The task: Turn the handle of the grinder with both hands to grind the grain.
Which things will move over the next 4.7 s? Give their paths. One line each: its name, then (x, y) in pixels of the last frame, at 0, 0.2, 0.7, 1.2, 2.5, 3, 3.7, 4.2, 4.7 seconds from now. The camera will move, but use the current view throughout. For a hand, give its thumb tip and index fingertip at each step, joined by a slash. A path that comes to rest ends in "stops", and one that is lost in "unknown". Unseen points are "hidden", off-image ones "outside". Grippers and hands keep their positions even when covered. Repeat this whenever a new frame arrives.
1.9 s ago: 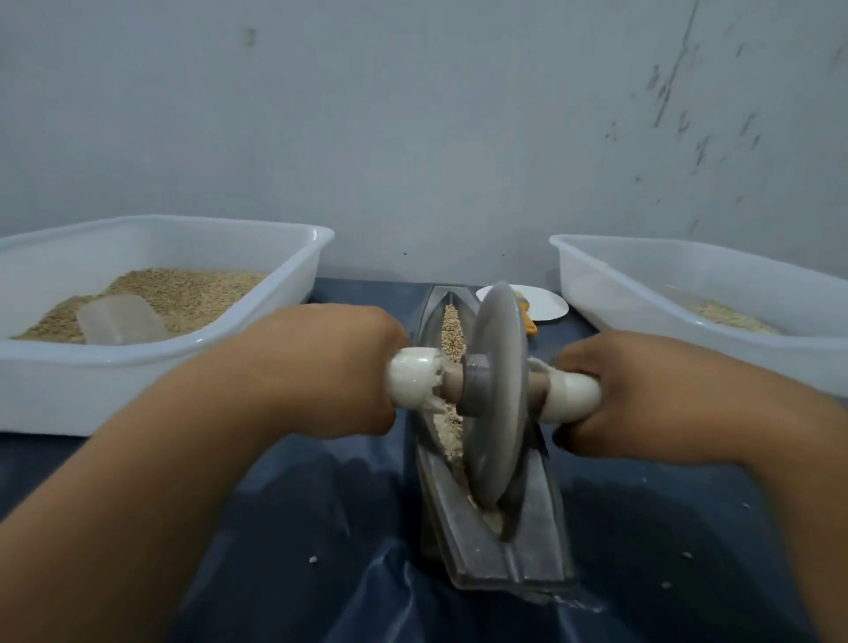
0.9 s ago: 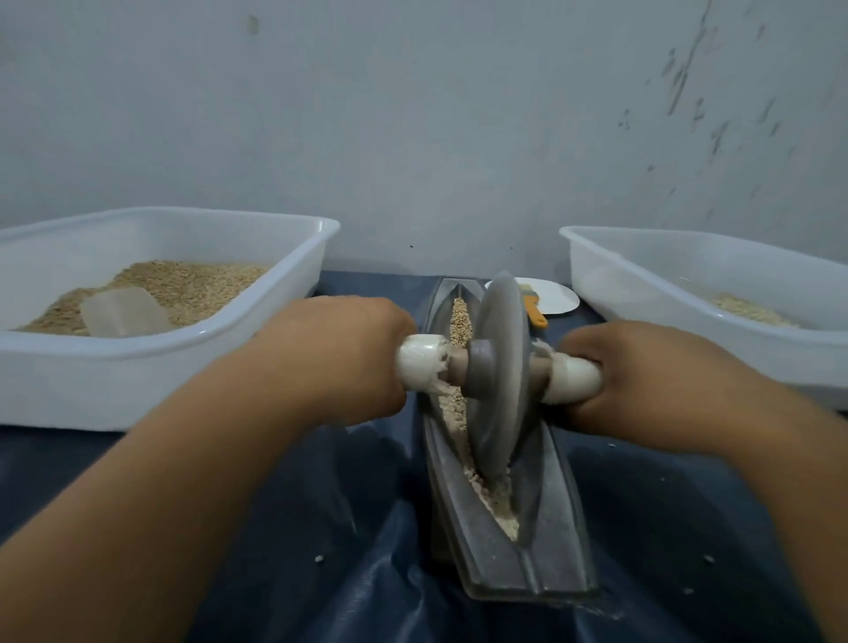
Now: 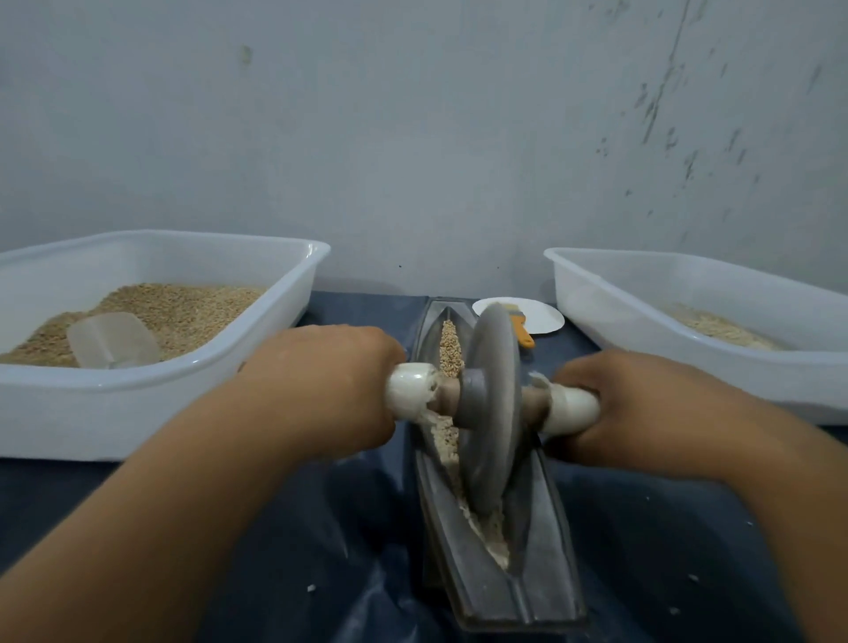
metal grinding wheel with white-gripped axle handle: (490, 403) (480, 396) (485, 411) (495, 416) (486, 395) (483, 396) (485, 386) (479, 391) (495, 410)
left hand: (379, 406)/(383, 391) (375, 409)/(380, 393) (366, 427)/(375, 405) (373, 428)/(378, 406) (383, 400)/(382, 388) (374, 423)/(377, 403) (381, 390)/(381, 375) (374, 411)/(375, 392) (374, 423)/(375, 401)
right hand: (542, 448)/(551, 415) (544, 428)/(560, 410) (551, 453)/(561, 421) (555, 471)/(559, 429) (542, 433)/(557, 410) (547, 430)/(558, 406) (537, 421)/(552, 403) (549, 422)/(564, 407) (571, 468)/(565, 430)

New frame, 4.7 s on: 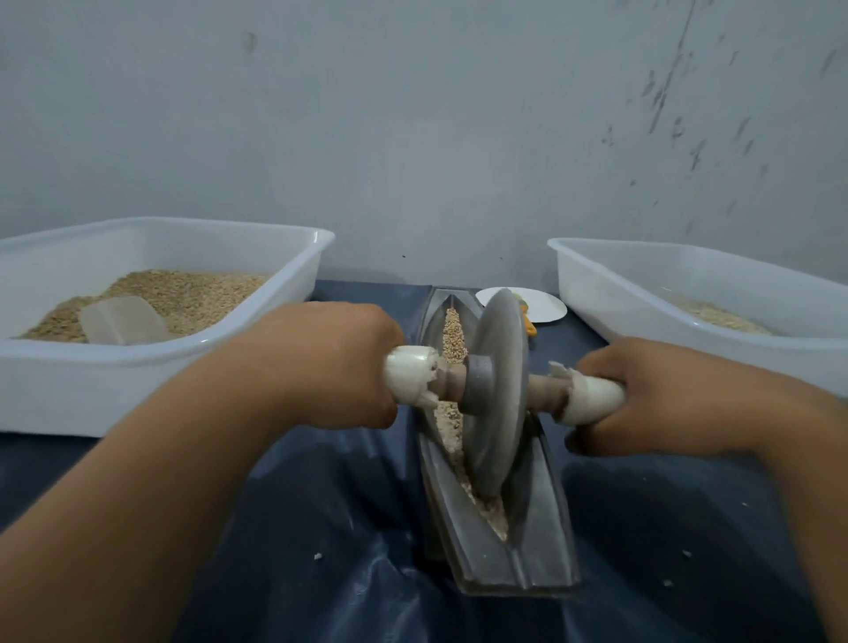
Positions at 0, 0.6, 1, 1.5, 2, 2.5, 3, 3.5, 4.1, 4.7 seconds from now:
metal grinding wheel with white-gripped axle handle: (497, 390) (481, 378) (488, 388) (492, 387) (480, 368) (487, 384) (497, 393) (485, 369) (492, 393) (485, 373)
left hand: (379, 402)/(380, 380) (378, 395)/(381, 374) (373, 405)/(379, 381) (379, 393)/(381, 373) (382, 373)/(382, 360) (374, 394)/(380, 374) (376, 401)/(380, 377) (383, 368)/(385, 357) (368, 413)/(372, 388) (381, 380)/(381, 367)
right hand: (570, 446)/(565, 410) (564, 416)/(565, 391) (575, 436)/(569, 405) (571, 445)/(565, 409) (546, 397)/(563, 383) (570, 428)/(567, 400) (578, 450)/(569, 412) (548, 402)/(565, 385) (581, 441)/(575, 404) (551, 408)/(571, 391)

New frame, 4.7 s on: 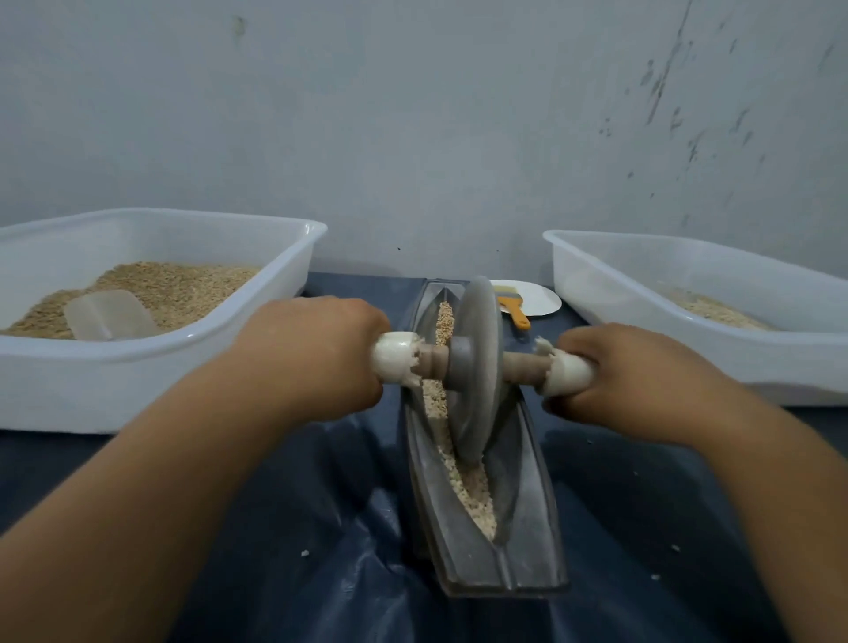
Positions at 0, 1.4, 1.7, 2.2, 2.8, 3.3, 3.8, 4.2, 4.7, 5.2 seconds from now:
metal grinding wheel with white-gripped axle handle: (477, 367) (489, 391) (467, 357) (472, 374) (499, 390) (483, 378) (470, 362) (473, 364) (477, 365) (480, 371)
left hand: (372, 375)/(371, 362) (367, 419)/(377, 387) (374, 372)/(375, 357) (365, 406)/(368, 383) (374, 397)/(371, 374) (378, 394)/(375, 372) (378, 379)/(381, 357) (378, 379)/(377, 361) (375, 366)/(371, 353) (377, 376)/(373, 361)
right hand: (544, 402)/(563, 385) (576, 444)/(577, 406) (540, 384)/(558, 370) (557, 413)/(563, 385) (573, 459)/(568, 416) (546, 427)/(556, 393) (535, 398)/(555, 380) (534, 393)/(549, 376) (544, 406)/(551, 386) (553, 415)/(556, 391)

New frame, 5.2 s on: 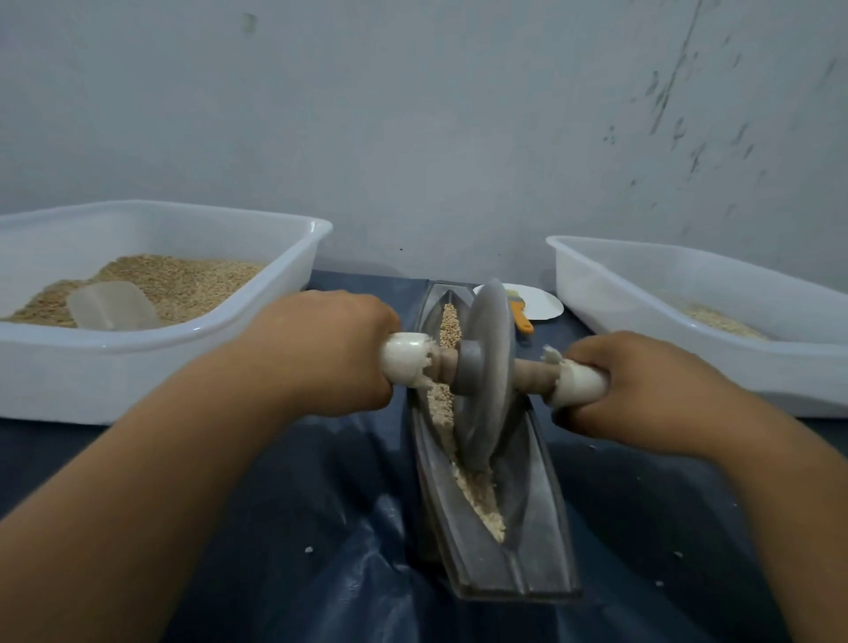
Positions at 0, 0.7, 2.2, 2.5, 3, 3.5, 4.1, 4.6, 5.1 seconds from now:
metal grinding wheel with white-gripped axle handle: (485, 373) (498, 385) (482, 376) (489, 374) (482, 373) (478, 368) (497, 394) (505, 398) (490, 385)
left hand: (382, 376)/(379, 360) (382, 389)/(383, 369) (380, 399)/(381, 376) (392, 378)/(388, 359) (387, 390)/(383, 371) (391, 384)/(386, 368) (386, 410)/(383, 383) (391, 395)/(387, 372) (387, 392)/(383, 373)
right hand: (556, 418)/(560, 395) (556, 442)/(559, 406) (546, 416)/(562, 393) (545, 428)/(560, 401) (540, 414)/(561, 391) (538, 409)/(559, 388) (576, 455)/(578, 416) (584, 471)/(578, 432) (564, 446)/(573, 411)

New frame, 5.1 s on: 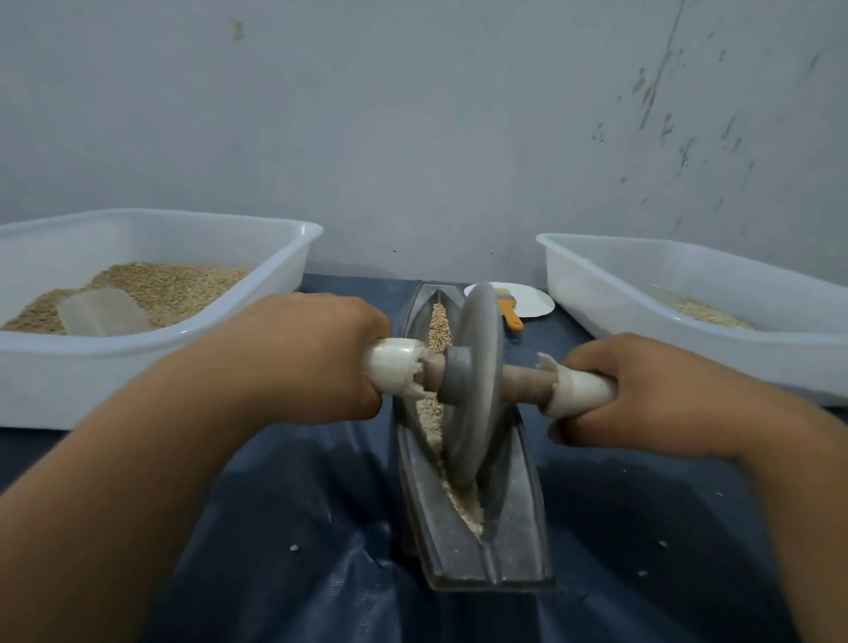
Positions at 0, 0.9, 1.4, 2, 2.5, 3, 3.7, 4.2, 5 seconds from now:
metal grinding wheel with white-gripped axle handle: (474, 381) (472, 376) (476, 385) (476, 380) (465, 368) (465, 364) (473, 377) (482, 392) (463, 367)
left hand: (374, 390)/(368, 371) (359, 393)/(368, 373) (368, 412)/(365, 379) (359, 403)/(357, 370) (352, 391)/(353, 366) (354, 390)/(351, 369) (355, 388)/(355, 365) (351, 421)/(364, 388) (365, 390)/(367, 370)
right hand: (547, 438)/(556, 404) (553, 429)/(557, 397) (556, 443)/(551, 399) (549, 441)/(549, 399) (535, 407)/(533, 363) (538, 409)/(531, 355) (561, 440)/(545, 394) (579, 456)/(550, 403) (529, 415)/(526, 362)

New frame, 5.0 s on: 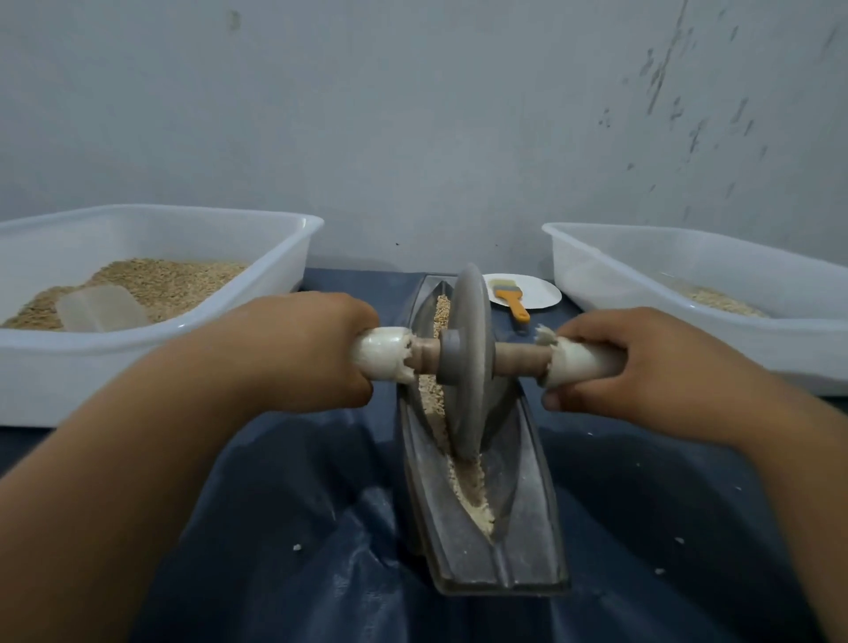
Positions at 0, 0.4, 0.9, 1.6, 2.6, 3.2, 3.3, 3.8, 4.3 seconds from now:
metal grinding wheel with white-gripped axle handle: (469, 359) (467, 351) (467, 348) (491, 384) (494, 387) (479, 365) (468, 348) (467, 345) (467, 352)
left hand: (368, 384)/(370, 363) (374, 373)/(377, 349) (382, 369)/(378, 345) (372, 413)/(379, 375) (374, 414)/(384, 375) (374, 381)/(378, 356) (374, 361)/(369, 345) (373, 354)/(374, 338) (364, 374)/(369, 358)
right hand: (539, 408)/(535, 352) (530, 396)/(532, 349) (534, 390)/(536, 353) (588, 453)/(562, 395) (579, 458)/(565, 399) (543, 417)/(549, 374) (532, 389)/(542, 358) (533, 381)/(541, 352) (534, 398)/(555, 376)

